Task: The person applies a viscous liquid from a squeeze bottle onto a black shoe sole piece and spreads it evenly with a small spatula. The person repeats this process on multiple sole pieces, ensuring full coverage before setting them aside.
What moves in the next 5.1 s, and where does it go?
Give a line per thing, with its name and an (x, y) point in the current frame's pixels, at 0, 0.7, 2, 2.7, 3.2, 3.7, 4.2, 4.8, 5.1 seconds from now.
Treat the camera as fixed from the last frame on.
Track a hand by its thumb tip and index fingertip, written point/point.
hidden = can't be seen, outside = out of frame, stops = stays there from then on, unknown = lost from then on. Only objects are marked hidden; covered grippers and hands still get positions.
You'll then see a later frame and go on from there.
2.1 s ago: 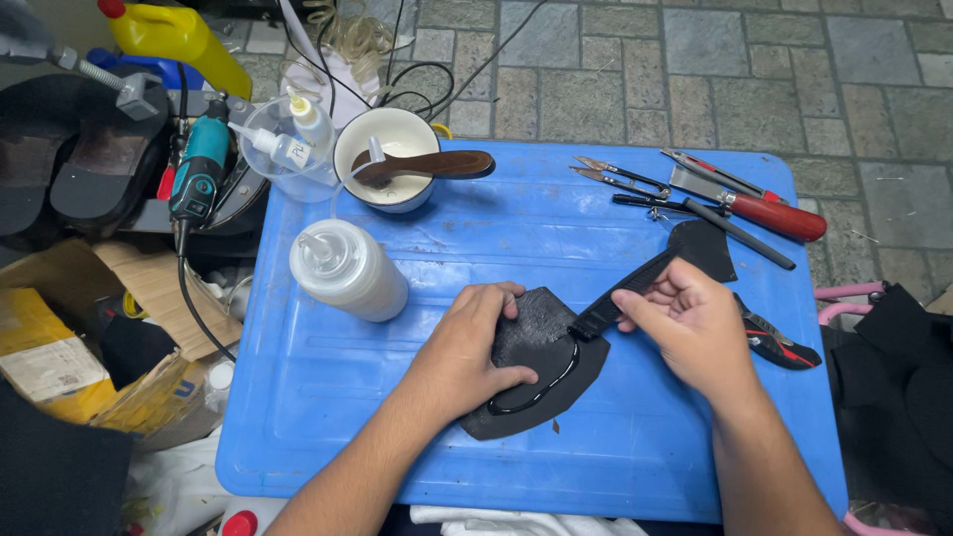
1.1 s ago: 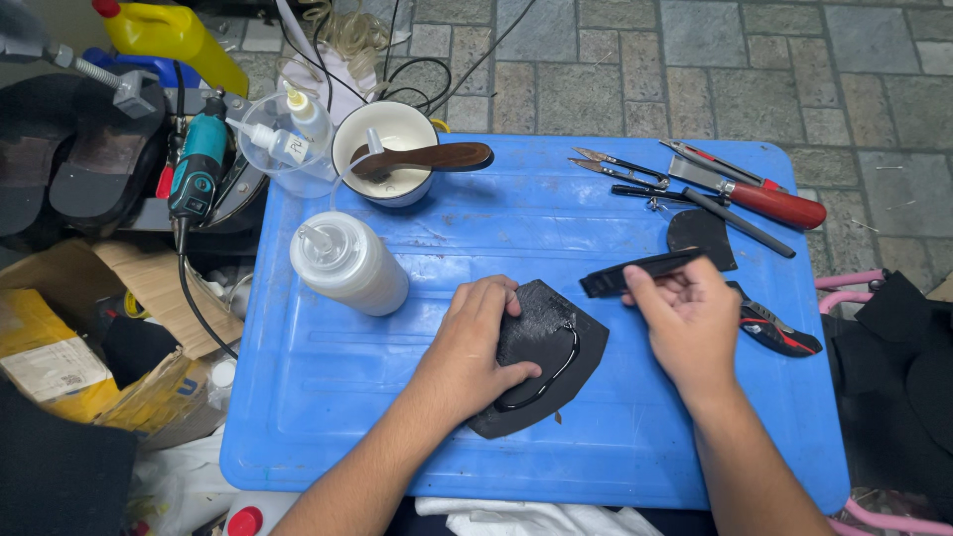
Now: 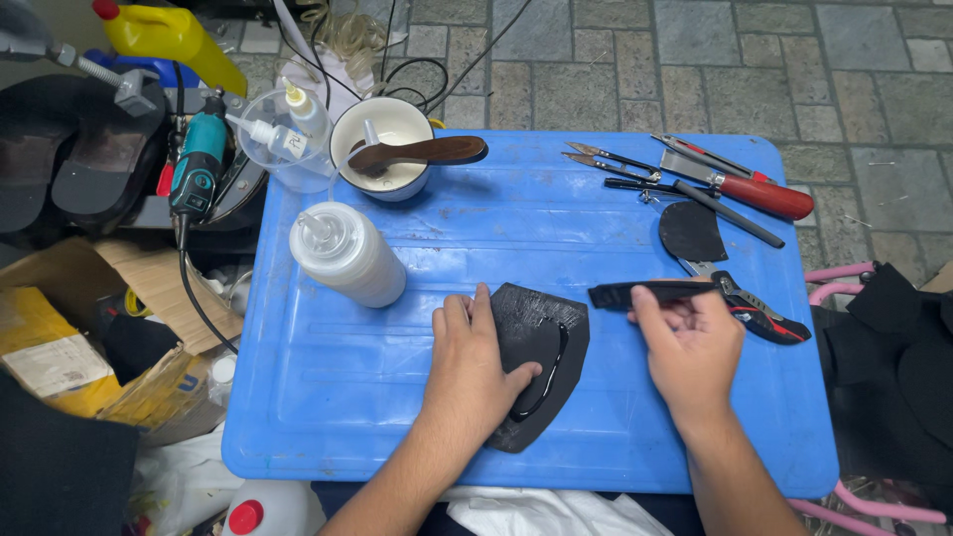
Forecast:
black shoe sole piece: (539, 357) (538, 358) (532, 365) (532, 365) (534, 379) (531, 379) (528, 377) (532, 384) (531, 387)
small black spreader brush: (652, 292) (608, 280) (610, 316) (636, 306) (616, 313) (601, 322) (623, 306) (635, 311) (641, 307)
left hand: (536, 372)/(477, 285) (538, 376)/(484, 291) (537, 373)/(474, 277) (533, 368)/(446, 291) (526, 372)/(507, 274) (521, 373)/(493, 301) (518, 369)/(464, 326) (518, 373)/(459, 343) (516, 375)/(457, 347)
right hand: (634, 298)/(642, 288) (607, 281)/(614, 269) (610, 317)/(619, 305) (613, 313)/(622, 306) (607, 318)/(614, 308) (605, 322)/(611, 311) (609, 315)/(615, 301) (620, 316)/(627, 301) (622, 311)/(633, 299)

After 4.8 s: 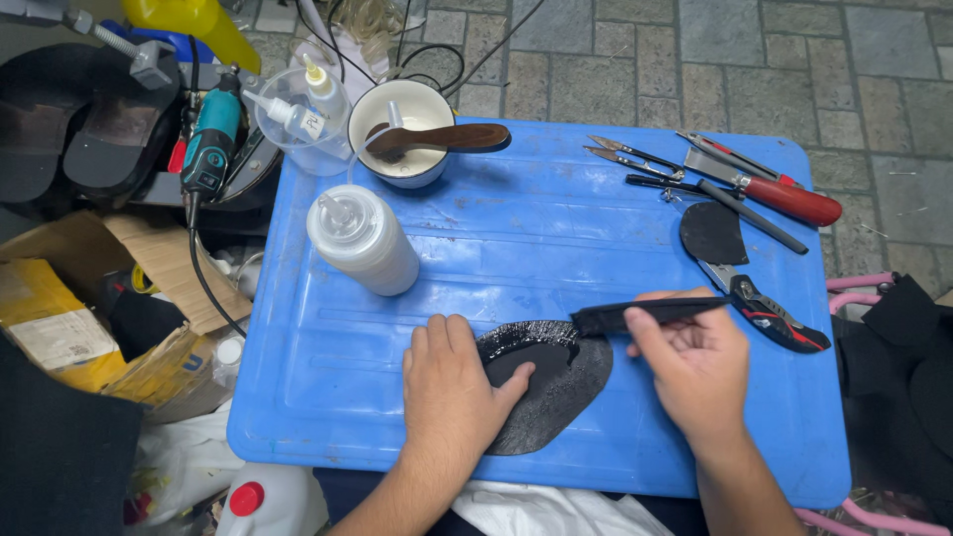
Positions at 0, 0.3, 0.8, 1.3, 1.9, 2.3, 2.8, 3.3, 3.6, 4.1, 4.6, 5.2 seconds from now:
black shoe sole piece: (542, 383) (541, 386) (544, 388) (547, 388) (555, 387) (553, 382) (552, 388) (558, 366) (548, 358) (544, 356) (531, 357) (536, 355)
small black spreader brush: (649, 313) (656, 309) (660, 301) (634, 311) (630, 321) (665, 322) (611, 395) (612, 352) (626, 345) (604, 364) (578, 351) (573, 334)
left hand: (527, 371)/(469, 339) (525, 373)/(466, 342) (528, 379)/(466, 355) (531, 379)/(471, 366) (536, 381)/(477, 382) (551, 398)/(469, 347) (595, 473)/(505, 368) (548, 447)/(515, 319) (534, 440)/(504, 303) (522, 436)/(492, 298) (517, 429)/(487, 297) (516, 424)/(483, 294)
right hand: (634, 318)/(642, 303) (637, 313)/(647, 301) (637, 306)/(648, 300) (632, 313)/(644, 304) (623, 321)/(632, 316) (646, 321)/(656, 312) (600, 392)/(600, 367) (611, 370)/(613, 351) (615, 363)/(616, 340) (591, 365)/(588, 349) (578, 361)/(572, 347) (575, 346)/(572, 330)

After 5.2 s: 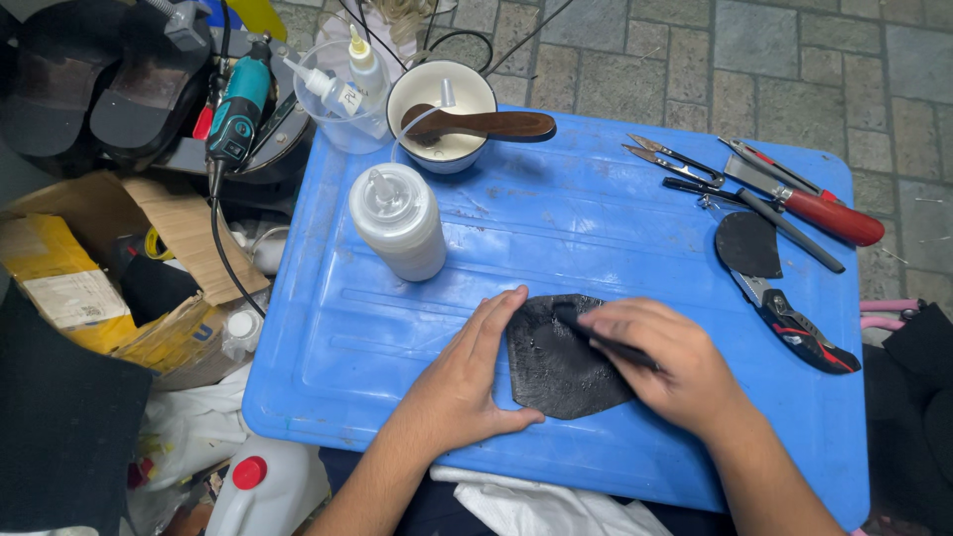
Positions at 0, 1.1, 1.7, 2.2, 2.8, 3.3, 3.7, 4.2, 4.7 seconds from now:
black shoe sole piece: (567, 357) (579, 360) (574, 360) (576, 359) (583, 356) (590, 354) (600, 358) stops
small black spreader brush: (608, 339) (622, 333) (618, 367) (627, 336) (646, 369) (665, 355) (646, 362) (688, 361) (651, 332)
left hand: (539, 424)/(519, 290) (537, 428)/(517, 286) (537, 427)/(515, 286) (540, 425)/(519, 289) (551, 427)/(525, 302) (569, 433)/(530, 309) (611, 441)/(552, 334) (622, 444)/(546, 335) (622, 443)/(545, 335)
right hand: (608, 352)/(607, 335) (621, 341)/(594, 331) (615, 370)/(601, 347) (632, 359)/(624, 332) (635, 370)/(638, 345) (656, 366)/(662, 338) (638, 364)/(650, 346) (666, 359)/(674, 347) (650, 335)/(654, 316)

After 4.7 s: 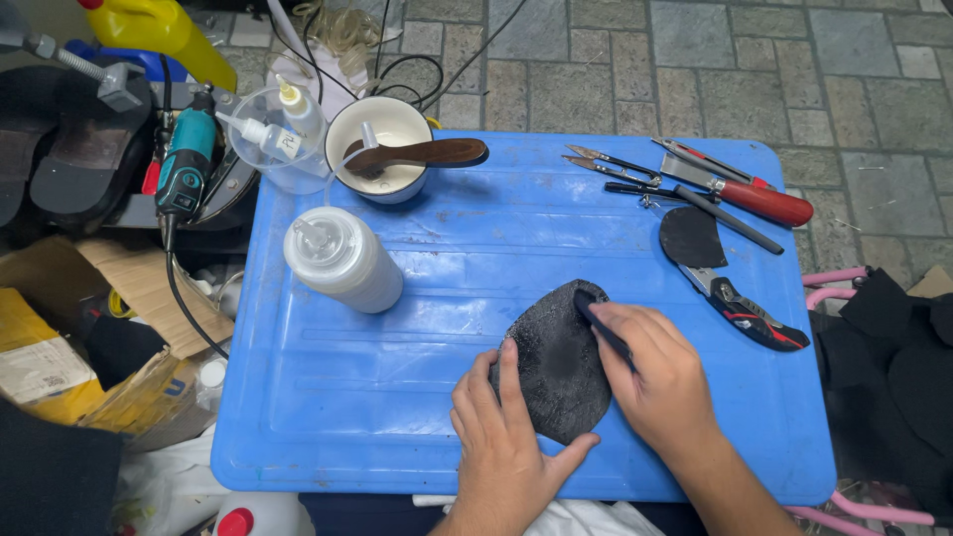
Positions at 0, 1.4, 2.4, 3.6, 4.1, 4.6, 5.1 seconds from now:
black shoe sole piece: (560, 360) (552, 362) (548, 356) (532, 351) (546, 345) (539, 349) (539, 349)
small black spreader brush: (605, 331) (599, 329) (567, 367) (678, 297) (664, 334) (620, 305) (703, 296)
large translucent squeeze bottle: (345, 262) (345, 262) (345, 262) (345, 262) (345, 262) (394, 227) (647, 258)
left hand: (594, 441)/(505, 346) (554, 448)/(483, 342) (535, 429)/(477, 329) (456, 363)/(393, 341) (485, 349)/(439, 332) (452, 258)/(384, 204) (526, 292)/(517, 228)
right hand: (604, 333)/(605, 315) (593, 340)/(584, 319) (575, 377)/(555, 361) (694, 297)/(677, 278) (684, 314)/(663, 315) (619, 292)/(596, 296) (739, 240)/(676, 225)

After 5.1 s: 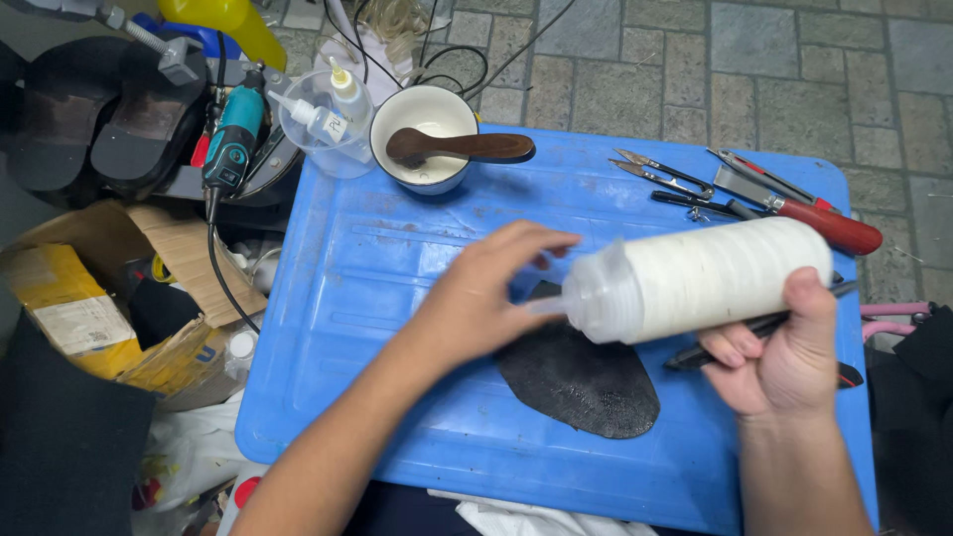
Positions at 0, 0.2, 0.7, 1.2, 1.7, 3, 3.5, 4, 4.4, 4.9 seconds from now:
black shoe sole piece: (573, 368) (573, 368) (573, 368) (573, 368) (573, 368) (573, 368) (573, 368) (573, 368) (573, 368) (600, 358)
small black spreader brush: (759, 326) (879, 322) (831, 341) (829, 353) (841, 360) (824, 386) (665, 402) (598, 279) (683, 248) (745, 315)
large translucent squeeze bottle: (700, 280) (738, 297) (702, 314) (696, 329) (710, 324) (737, 322) (604, 336) (356, 269) (368, 268) (368, 268)
left hand: (567, 306)/(563, 238) (481, 242)/(479, 220) (488, 251)/(485, 244) (490, 253)/(488, 250) (493, 256)/(488, 251) (453, 244)/(452, 232) (621, 397)/(587, 307) (392, 292)/(347, 240) (449, 380)/(329, 302) (632, 461)/(541, 304)
right hand: (808, 271)/(734, 247) (819, 308)/(784, 260) (748, 322)/(765, 268) (734, 337)/(753, 284) (756, 333)/(777, 288) (833, 329)/(812, 311) (712, 334)/(656, 322) (573, 288)/(558, 269) (632, 248)/(617, 245) (772, 298)/(736, 287)

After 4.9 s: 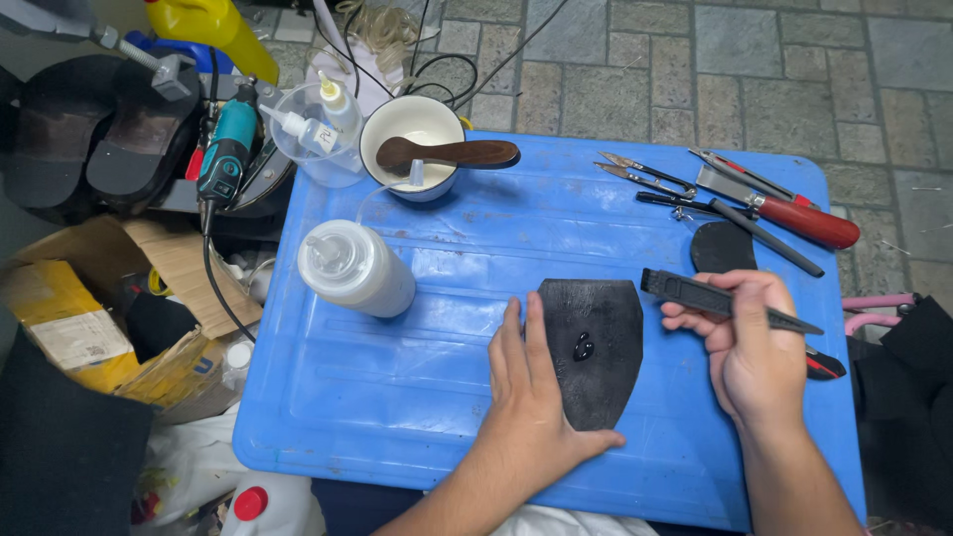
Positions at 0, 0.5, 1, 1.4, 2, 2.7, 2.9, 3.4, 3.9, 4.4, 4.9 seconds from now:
small black spreader brush: (727, 304) (622, 379) (638, 305) (632, 355) (634, 351) (671, 323) (603, 354) (642, 305) (648, 329) (671, 348) (642, 370)
left hand: (622, 452)/(527, 300) (579, 463)/(539, 301) (582, 467)/(534, 298) (582, 463)/(536, 297) (584, 464)/(536, 298) (583, 464)/(532, 297) (584, 462)/(531, 295) (557, 448)/(528, 286) (570, 435)/(543, 292) stops
right hand: (751, 286)/(717, 277) (614, 381)/(615, 354) (616, 330)/(623, 308) (616, 368)/(615, 349) (625, 361)/(628, 344) (641, 328)/(651, 321) (593, 349)/(605, 339) (648, 317)/(626, 299) (645, 346)/(641, 330) (666, 363)/(660, 348) (635, 382)/(633, 367)

